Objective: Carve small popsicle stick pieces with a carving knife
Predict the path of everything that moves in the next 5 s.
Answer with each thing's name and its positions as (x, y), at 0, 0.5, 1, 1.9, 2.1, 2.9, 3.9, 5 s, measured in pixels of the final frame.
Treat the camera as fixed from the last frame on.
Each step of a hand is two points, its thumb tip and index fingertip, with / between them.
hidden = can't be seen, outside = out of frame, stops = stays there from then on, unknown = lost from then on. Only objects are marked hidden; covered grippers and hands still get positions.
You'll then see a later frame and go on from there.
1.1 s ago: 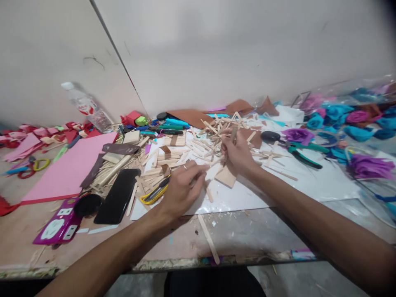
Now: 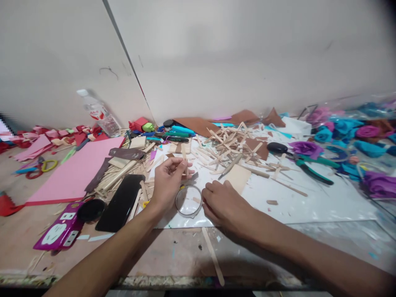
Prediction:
short popsicle stick piece: (184, 153) (178, 152) (166, 145) (177, 156) (182, 161) (196, 176) (195, 188) (195, 175)
short popsicle stick piece: (198, 200) (230, 191) hidden hidden hidden (200, 179) (199, 184) (207, 177)
left hand: (190, 159)/(187, 163) (187, 159)/(181, 159) (175, 151)/(172, 156) (196, 165)/(188, 161) (199, 169)/(188, 156) (201, 170)/(193, 170) (204, 174)/(196, 176) (209, 182)/(201, 173)
right hand: (205, 201)/(207, 204) (224, 163)/(223, 167) (234, 168)/(227, 173) (221, 168)/(222, 173) (218, 164)/(218, 169) (210, 178)/(201, 175) (210, 187)/(205, 186) (217, 171)/(212, 168)

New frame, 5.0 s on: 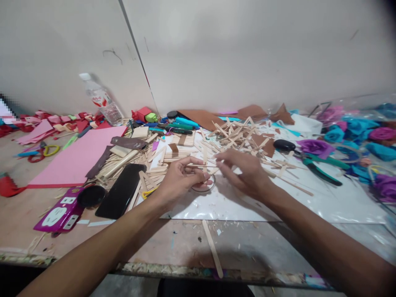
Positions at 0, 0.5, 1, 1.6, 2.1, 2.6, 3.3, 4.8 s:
short popsicle stick piece: (198, 167) (195, 164) (202, 168) (214, 176) (222, 166) (229, 174) (231, 180) (222, 184)
short popsicle stick piece: (212, 167) (213, 171) (214, 177) (217, 185) (218, 185) (216, 180) (218, 185) (214, 183)
left hand: (213, 174)/(204, 165) (208, 167)/(201, 165) (213, 176)/(208, 167) (217, 181)/(209, 181) (217, 178)/(213, 179) (220, 179)/(213, 180) (222, 184)/(215, 183) (217, 183)/(214, 185)
right hand: (221, 163)/(216, 161) (222, 167)/(221, 171) (232, 147)/(230, 148) (213, 174)/(220, 175) (212, 172)/(216, 178) (231, 143)/(218, 153) (221, 163)/(225, 160) (229, 161)/(230, 165)

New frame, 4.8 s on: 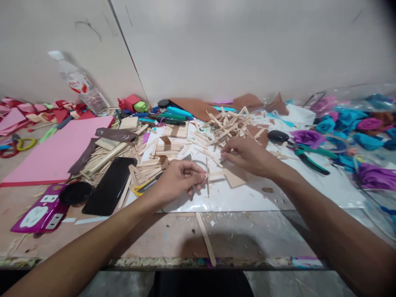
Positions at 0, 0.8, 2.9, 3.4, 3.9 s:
short popsicle stick piece: (215, 177) (231, 179) hidden (231, 184) hidden
short popsicle stick piece: (207, 177) (224, 181) hidden (234, 186) hidden
left hand: (209, 177)/(207, 178) (221, 182)/(222, 184) unknown
right hand: (222, 154)/(223, 157) (251, 161)/(243, 164) (264, 137)/(268, 166) (258, 140)/(267, 169) (259, 138)/(265, 171)

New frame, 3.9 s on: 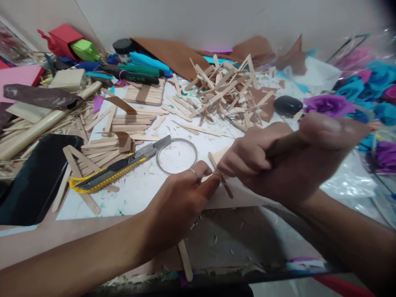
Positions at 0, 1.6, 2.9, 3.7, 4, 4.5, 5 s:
slim carving knife: (282, 146) (245, 134) hidden hidden hidden hidden hidden
short popsicle stick piece: hidden (227, 177) (165, 131) (151, 133) (152, 134) (164, 138) (164, 143)
short popsicle stick piece: hidden (220, 176) (159, 140) (159, 140) (163, 138) (172, 149) (175, 157)

